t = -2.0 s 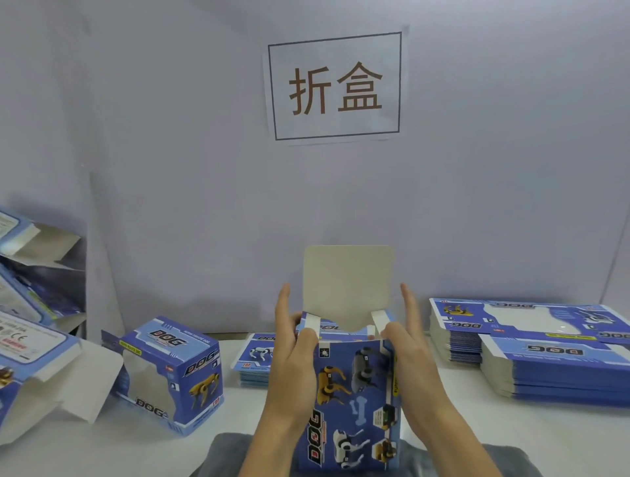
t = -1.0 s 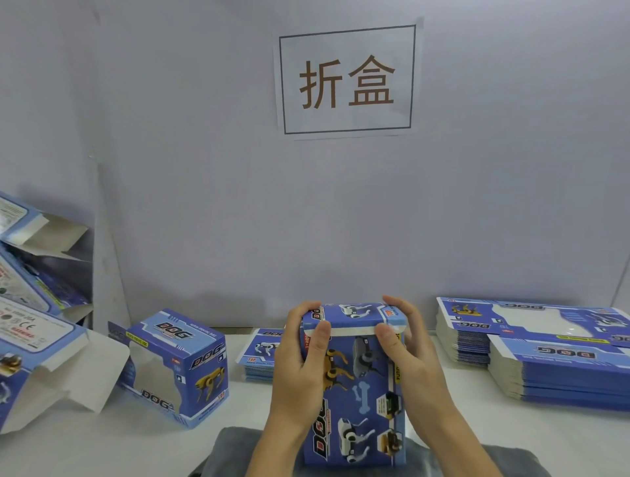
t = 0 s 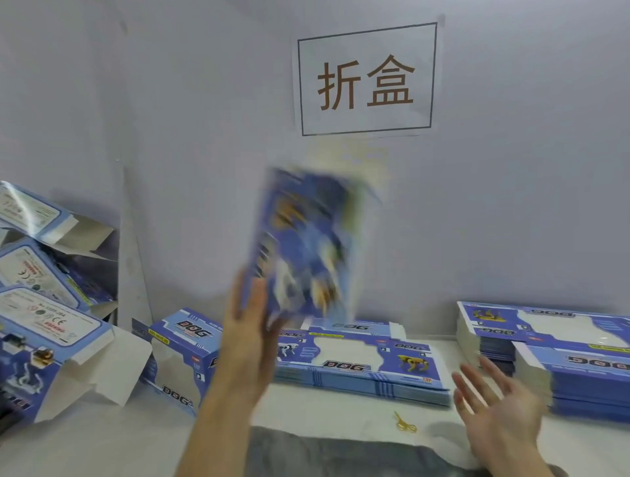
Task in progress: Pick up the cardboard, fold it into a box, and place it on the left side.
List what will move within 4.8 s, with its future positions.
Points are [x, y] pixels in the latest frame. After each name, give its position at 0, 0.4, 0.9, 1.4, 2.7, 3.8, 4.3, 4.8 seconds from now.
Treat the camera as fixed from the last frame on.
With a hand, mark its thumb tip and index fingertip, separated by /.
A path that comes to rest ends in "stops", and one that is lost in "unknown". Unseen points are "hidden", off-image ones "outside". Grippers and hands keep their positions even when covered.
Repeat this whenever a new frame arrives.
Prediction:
blue DOG toy box: [307, 246] [239, 308] stops
blue DOG toy box: [349, 354] [349, 354] [341, 369] [362, 298] [372, 309] [255, 257] [310, 270] [370, 299]
blue DOG toy box: hidden hidden hidden hidden [411, 354] [372, 378] [277, 345] [277, 345]
left hand: [267, 279]/[271, 264] [353, 365]/[345, 329] [339, 384]/[340, 370] [334, 344]/[330, 328] [338, 326]/[349, 324] [218, 292]/[221, 288] [255, 292]/[260, 295] [303, 299]/[310, 297]
right hand: [497, 379]/[474, 358] [467, 372]/[454, 360] [449, 377]/[435, 360] [388, 351]/[387, 339] [414, 363]/[414, 360] [378, 373]/[363, 414] [378, 365]/[367, 356] [418, 328]/[431, 303]

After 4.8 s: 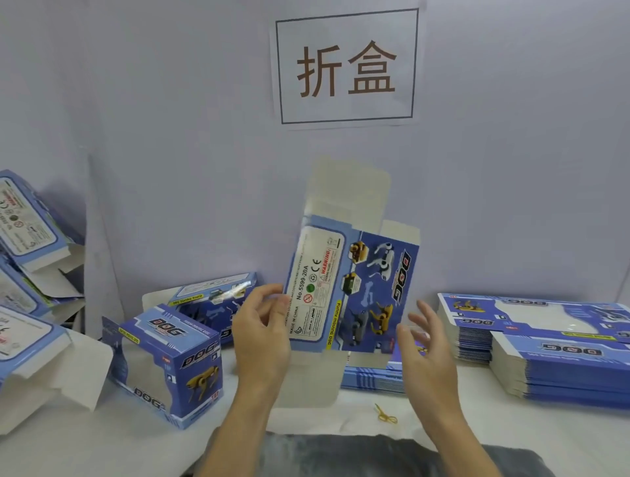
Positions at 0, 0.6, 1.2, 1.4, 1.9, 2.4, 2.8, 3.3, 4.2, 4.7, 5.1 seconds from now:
blue DOG toy box: [349, 290] [366, 322] [346, 330] [342, 323] [371, 308] [358, 298] [332, 325] [353, 326] [344, 336] [353, 341] [348, 340]
left hand: [282, 292]/[288, 290] [340, 285]/[316, 256] [364, 301]/[331, 248] [329, 284]/[315, 256] [346, 311]/[312, 263] [335, 300]/[333, 284] [324, 279]/[284, 237] [338, 250]/[297, 227] [289, 257]/[315, 269] [298, 265]/[295, 230] [274, 249]/[304, 257]
right hand: [399, 319]/[412, 294] [407, 308]/[404, 293] [365, 312]/[363, 277] [356, 275]/[374, 228] [396, 256]/[430, 230] [366, 280]/[394, 236] [335, 295]/[373, 236] [357, 279]/[386, 227] [382, 260]/[354, 254] [379, 266]/[375, 228] [404, 246]/[368, 262]

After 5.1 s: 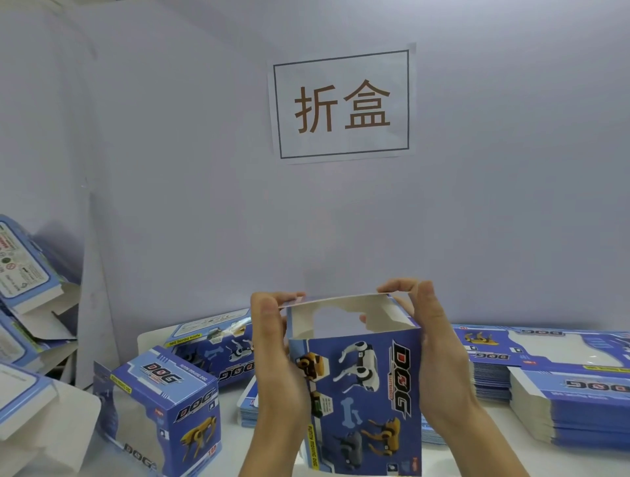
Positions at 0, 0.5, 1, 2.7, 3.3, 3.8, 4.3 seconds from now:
blue DOG toy box: [356, 393] [355, 388] [375, 383] [402, 409] [386, 432] [411, 412] [373, 359]
left hand: [275, 293]/[305, 298] [294, 298]/[316, 293] [345, 304]/[320, 265] [323, 345]/[324, 349] [323, 361]/[327, 349] [313, 314]/[330, 316] [312, 299]/[300, 261]
right hand: [412, 288]/[374, 302] [378, 318]/[367, 289] [414, 288]/[416, 246] unknown

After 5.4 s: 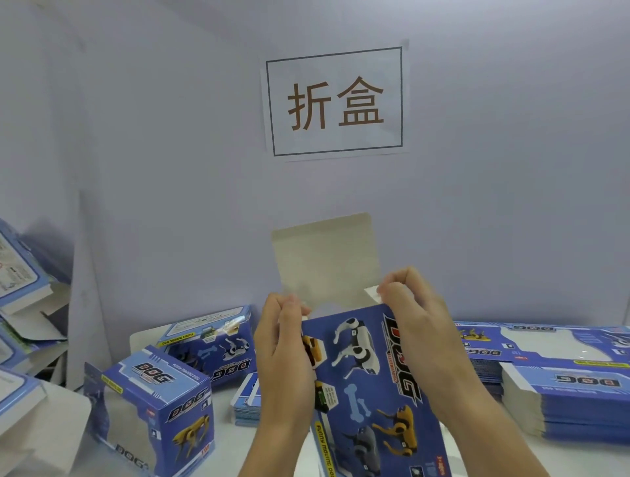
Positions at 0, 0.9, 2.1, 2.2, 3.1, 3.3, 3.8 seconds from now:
blue DOG toy box: [366, 393] [351, 388] [356, 384] [357, 384] [353, 386] [349, 389] [348, 387]
left hand: [291, 298]/[305, 323] [296, 299]/[306, 286] [315, 305]/[325, 295] [323, 300]/[328, 295] [323, 303]/[336, 317] [317, 312]/[333, 319] [342, 341]/[346, 321]
right hand: [375, 284]/[379, 301] [368, 297]/[361, 281] [383, 300]/[374, 282] [385, 301]/[376, 282] [387, 303]/[366, 294] [376, 304]/[361, 290] [356, 331]/[347, 323]

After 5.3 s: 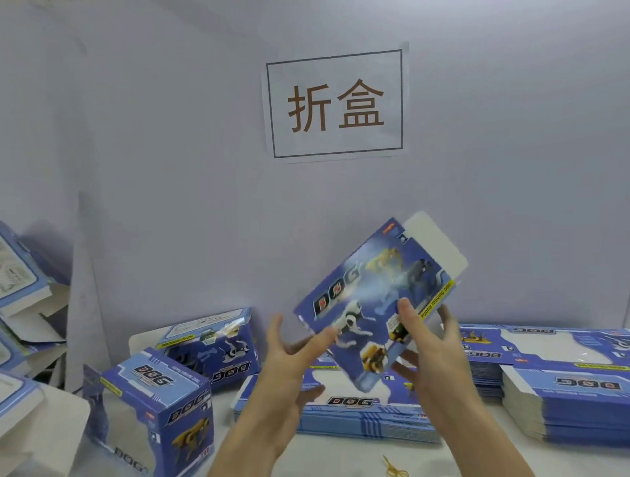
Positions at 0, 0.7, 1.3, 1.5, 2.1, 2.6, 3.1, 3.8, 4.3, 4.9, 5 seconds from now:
blue DOG toy box: [379, 300] [343, 408] [351, 416] [352, 417] [347, 412] [347, 414] [363, 396] [343, 434] [340, 432] [367, 420] [377, 406]
left hand: [336, 335]/[288, 300] [339, 340]/[285, 292] [314, 344]/[333, 354] [313, 345]/[312, 321] [298, 336]/[307, 345] [298, 331]/[297, 326] [279, 316]/[305, 314] [323, 360]/[329, 362] [325, 369]/[322, 351] [321, 355]/[336, 351] [330, 357]/[339, 352]
right hand: [401, 303]/[420, 287] [352, 341]/[380, 291] [375, 334]/[352, 348] [378, 347]/[372, 333] [378, 333]/[353, 340] [363, 366]/[361, 323] [380, 317]/[351, 336] [364, 361]/[355, 362] [360, 365]/[350, 356] [396, 344]/[395, 323] [430, 336]/[436, 320]

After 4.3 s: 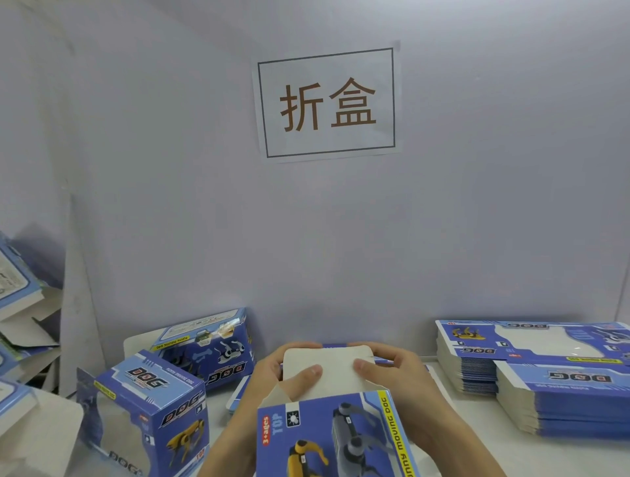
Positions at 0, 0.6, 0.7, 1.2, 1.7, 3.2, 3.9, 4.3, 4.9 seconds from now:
blue DOG toy box: [335, 431] [360, 418] [370, 404] [358, 386] [13, 267] hidden hidden hidden hidden
blue DOG toy box: [246, 390] [246, 390] [246, 390] [246, 390] [246, 390] [367, 357] [336, 338] [341, 331] [356, 307]
left hand: [319, 368]/[316, 350] [314, 354]/[330, 350] [323, 355]/[333, 350] [304, 411]/[317, 355] [304, 386]/[300, 355] [357, 395]/[352, 386] [314, 333]/[277, 292] [360, 343]/[327, 306] [384, 361]/[339, 287]
right hand: [354, 363]/[344, 355] [389, 342]/[388, 321] [423, 333]/[429, 318] [474, 355]/[452, 338] [414, 361]/[401, 355] [386, 365]/[378, 358] [365, 338]/[379, 307] [349, 351]/[352, 308] [331, 318]/[368, 270]

